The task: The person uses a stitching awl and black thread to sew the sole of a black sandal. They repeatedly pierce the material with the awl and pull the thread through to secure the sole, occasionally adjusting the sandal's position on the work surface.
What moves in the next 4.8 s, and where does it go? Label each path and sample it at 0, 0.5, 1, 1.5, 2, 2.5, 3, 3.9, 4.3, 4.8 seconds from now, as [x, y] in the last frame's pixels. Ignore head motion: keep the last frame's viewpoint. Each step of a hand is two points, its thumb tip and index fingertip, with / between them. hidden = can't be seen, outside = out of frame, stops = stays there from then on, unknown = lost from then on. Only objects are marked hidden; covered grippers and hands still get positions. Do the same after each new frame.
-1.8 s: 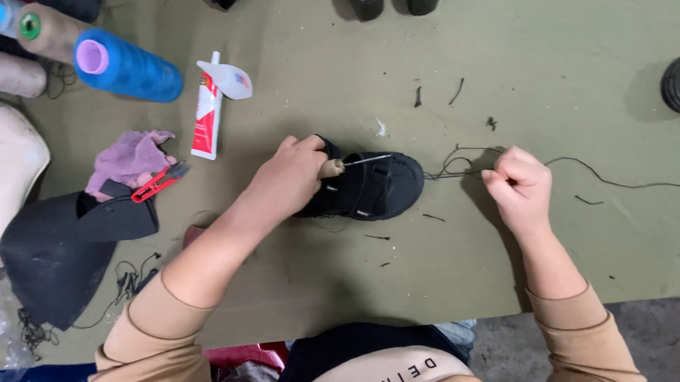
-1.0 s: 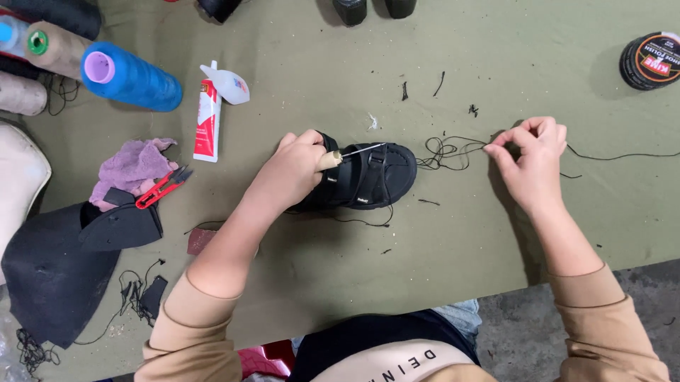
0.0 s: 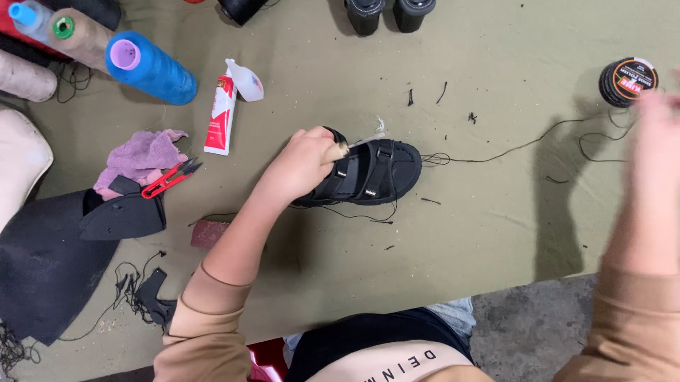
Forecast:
black sandal: [356, 173] [367, 171] [348, 167] [373, 175] [363, 170] [354, 168] [354, 177] [354, 177] [354, 177] [345, 174]
stitching awl with wooden handle: [340, 151] [348, 115] [411, 141] [362, 118] [316, 116] [250, 131] [251, 135] [241, 125] [259, 139] [392, 171]
long black thread: [499, 155] [447, 163] [437, 169] [442, 175] [453, 192] [455, 191] [432, 204] [439, 191] [457, 190] [469, 188]
left hand: [331, 167]/[333, 154] [371, 134]/[357, 115] [405, 165]/[396, 170] [368, 138]/[371, 143] [310, 135]/[314, 143] [244, 150]/[251, 160] [252, 134]/[256, 140] [268, 122]/[276, 134] [304, 152]/[313, 153] [390, 179]/[385, 190]
right hand: [610, 97]/[637, 72] [447, 176]/[457, 156] [459, 173]/[461, 179] [454, 168]/[454, 187] [395, 180]/[421, 193] [396, 179]/[420, 193] [494, 164]/[482, 192] [500, 159]/[493, 166] [511, 173]/[512, 164] [406, 196]/[409, 176]

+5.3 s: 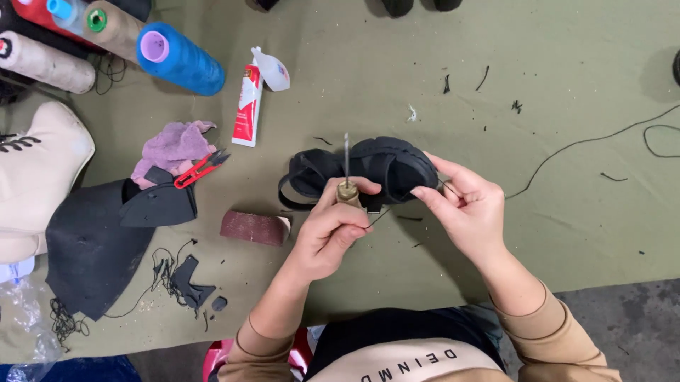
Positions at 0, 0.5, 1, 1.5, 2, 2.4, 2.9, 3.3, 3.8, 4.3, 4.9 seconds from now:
black sandal: [367, 170] [374, 152] [370, 145] [370, 145] [366, 147] [354, 151] [359, 183] [379, 182] [385, 187] stops
stitching awl with wooden handle: [347, 191] [334, 163] [205, 222] [185, 210] [194, 214] [212, 197] [219, 196] [213, 197] [203, 200] [210, 191] [220, 191]
long black thread: [514, 195] [512, 194] [465, 129] [505, 159] [513, 165] [519, 160] [519, 160] [519, 160] [508, 159] [518, 158] [518, 158]
left hand: [360, 226]/[369, 232] [327, 195]/[338, 200] [188, 250]/[207, 253] [171, 229]/[185, 237] [177, 233]/[189, 238] [238, 211]/[178, 183] [227, 205]/[203, 179] [220, 202]/[205, 178] [214, 205]/[201, 185] [224, 198]/[201, 175] [241, 195]/[237, 187]
right hand: [420, 189]/[425, 158] [425, 151]/[430, 129] [466, 128]/[468, 116] [657, 234]/[677, 230] [424, 152]/[449, 143] [400, 156]/[418, 149] [387, 193]/[413, 180] [445, 155]/[445, 160] [538, 181]/[546, 157] outside/[665, 257] [456, 196]/[459, 176]

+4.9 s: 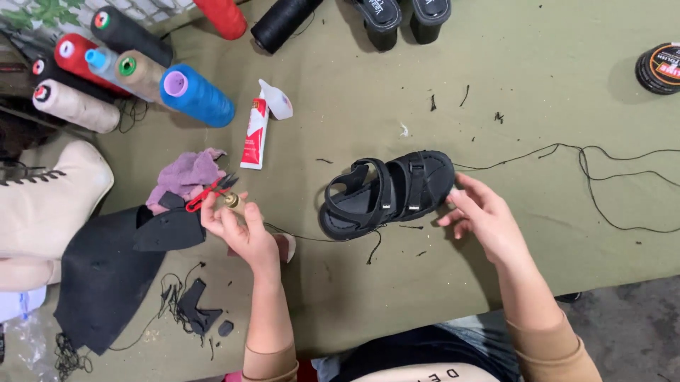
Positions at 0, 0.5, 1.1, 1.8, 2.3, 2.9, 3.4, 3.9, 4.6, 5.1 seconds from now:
black sandal: [387, 193] [385, 184] [401, 193] [402, 196] [423, 185] [446, 173] [449, 169] stops
stitching awl with wooden handle: [232, 201] [221, 208] [217, 202] [202, 213] [204, 210] [207, 208] stops
long black thread: [510, 160] [534, 210] [551, 207] [549, 208] [553, 204] stops
left hand: [251, 203]/[247, 197] [239, 205]/[236, 197] [237, 204]/[231, 196] [215, 212]/[204, 202] [219, 211]/[215, 200] [223, 211]/[214, 200] [218, 208]/[208, 197] [217, 207]/[214, 198] stops
right hand: [453, 192]/[455, 177] [413, 186]/[424, 153] [447, 179]/[457, 148] [448, 180]/[460, 150] [471, 154]/[481, 124] [499, 143]/[493, 111] [504, 133]/[497, 111] stops

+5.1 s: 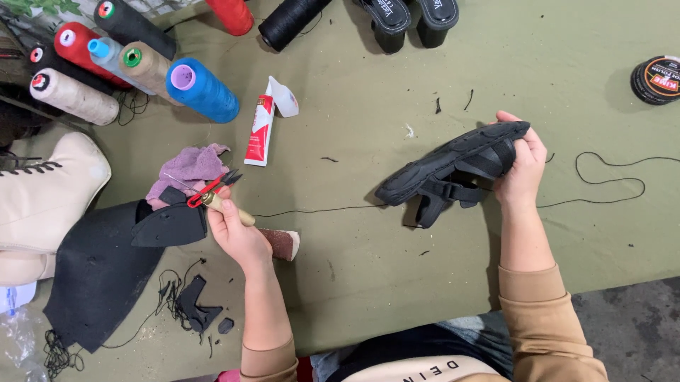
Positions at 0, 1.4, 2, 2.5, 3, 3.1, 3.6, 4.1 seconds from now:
black sandal: [453, 168] [380, 164] [373, 164] [358, 166] [358, 167] [357, 167] [353, 167] [374, 166]
stitching awl with wooden handle: [215, 201] [211, 204] [217, 211] [433, 149] [430, 150] [430, 151] [403, 139] [341, 136]
long black thread: [552, 205] [546, 202] [546, 202] [546, 202] [541, 198] [541, 199] [537, 198] [544, 183]
left hand: [223, 201]/[225, 195] [219, 204]/[218, 199] [239, 202]/[239, 209] [429, 155]/[419, 153] [432, 160]/[424, 149] [423, 159]/[417, 152] [409, 156]/[415, 154] [364, 160]/[366, 168]
right hand: [506, 139]/[498, 115] [444, 160]/[439, 163] [464, 149]/[457, 139] [439, 168]/[441, 157] [436, 167]/[439, 157] stops

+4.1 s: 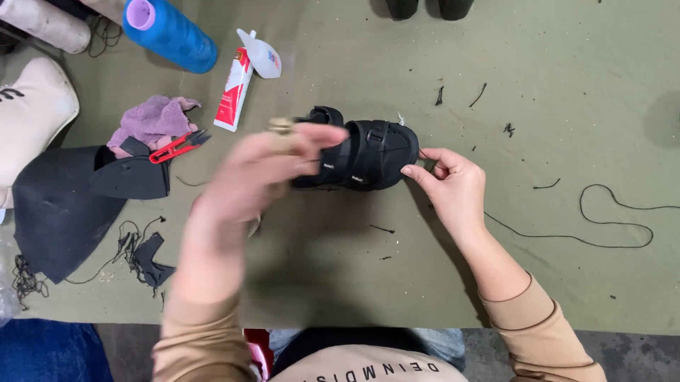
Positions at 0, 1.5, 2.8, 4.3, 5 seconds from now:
black sandal: [351, 155] [350, 153] [354, 206] [378, 211] [380, 210]
stitching awl with wooden handle: [280, 132] [352, 170] [309, 206] [362, 188] [364, 187]
long black thread: [514, 231] [467, 205] stops
left hand: [306, 165]/[307, 175] [341, 183]/[336, 170] [306, 238]/[310, 225] [354, 199]/[328, 204] [357, 199]/[332, 206]
right hand: [410, 170]/[419, 156] [395, 187]/[415, 129] [359, 217]/[387, 164] [357, 241]/[361, 222] [361, 236]/[362, 222]

